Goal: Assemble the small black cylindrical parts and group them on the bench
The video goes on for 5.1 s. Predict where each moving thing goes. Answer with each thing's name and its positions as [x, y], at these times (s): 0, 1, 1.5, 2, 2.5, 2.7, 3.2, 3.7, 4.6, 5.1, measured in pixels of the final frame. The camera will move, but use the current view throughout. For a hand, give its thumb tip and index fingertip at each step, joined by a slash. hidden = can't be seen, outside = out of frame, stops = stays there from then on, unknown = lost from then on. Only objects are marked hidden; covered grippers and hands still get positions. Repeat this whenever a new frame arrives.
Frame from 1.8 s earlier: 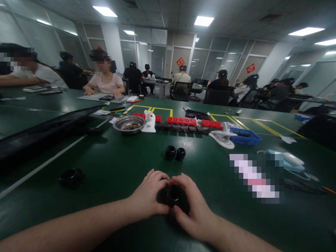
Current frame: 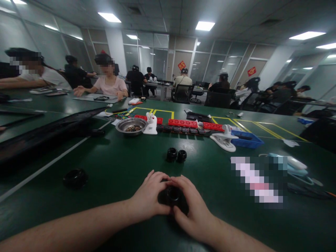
right hand: [178, 207]/[171, 181] [174, 202]/[176, 179] [177, 203]/[174, 181] [178, 207]/[174, 181] [230, 158]/[242, 151] [199, 168]/[205, 154] [174, 207]/[173, 175] [173, 206]/[176, 174] [177, 204]/[176, 177] [176, 205]/[175, 177]

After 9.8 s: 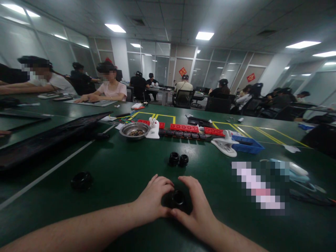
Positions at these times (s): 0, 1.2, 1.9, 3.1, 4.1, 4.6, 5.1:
left hand: [175, 216]/[175, 195] [175, 223]/[181, 191] [175, 221]/[176, 196] [176, 222]/[177, 194] [176, 219]/[177, 191] stops
right hand: [175, 208]/[179, 180] [181, 208]/[176, 187] [177, 212]/[178, 182] [181, 207]/[178, 183] [180, 209]/[177, 186] stops

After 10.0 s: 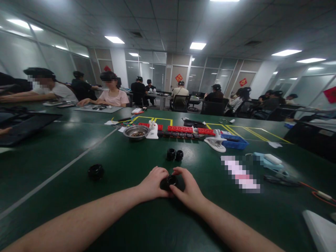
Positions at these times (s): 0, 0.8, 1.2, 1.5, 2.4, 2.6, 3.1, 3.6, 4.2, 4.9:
black cylindrical threaded fitting: [171, 182] [172, 183] [172, 183] [171, 182] [172, 182] [172, 182] [165, 186] [65, 211] [81, 188] [114, 175]
left hand: [173, 196]/[170, 181] [173, 196]/[170, 181] [173, 197]/[171, 181] [173, 197]/[170, 182] [173, 195]/[171, 181] [172, 194]/[171, 180] [166, 200]/[165, 185] [71, 216]/[59, 209] [88, 192]/[74, 188] [121, 179]/[110, 177]
right hand: [175, 187]/[174, 170] [175, 188]/[174, 168] [176, 189]/[173, 169] [173, 186]/[173, 170] [173, 188]/[175, 166] [175, 186]/[174, 170] [180, 184]/[180, 166] [180, 184]/[177, 169] [181, 177]/[181, 164] [180, 177]/[180, 166]

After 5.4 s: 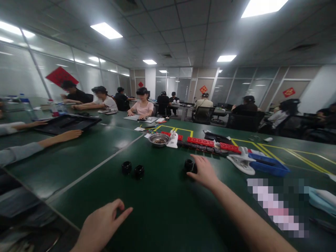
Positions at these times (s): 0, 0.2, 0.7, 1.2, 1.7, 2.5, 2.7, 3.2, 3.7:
black cylindrical threaded fitting: [189, 166] [187, 164] [183, 211] [189, 207] [187, 204] [187, 201] stops
right hand: [190, 174]/[190, 158] [186, 169]/[184, 161] [187, 226]/[177, 206] [184, 227]/[184, 199] [187, 215]/[183, 195] [184, 205]/[188, 185] [185, 210]/[185, 183] [188, 210]/[186, 184] [192, 209]/[187, 186]

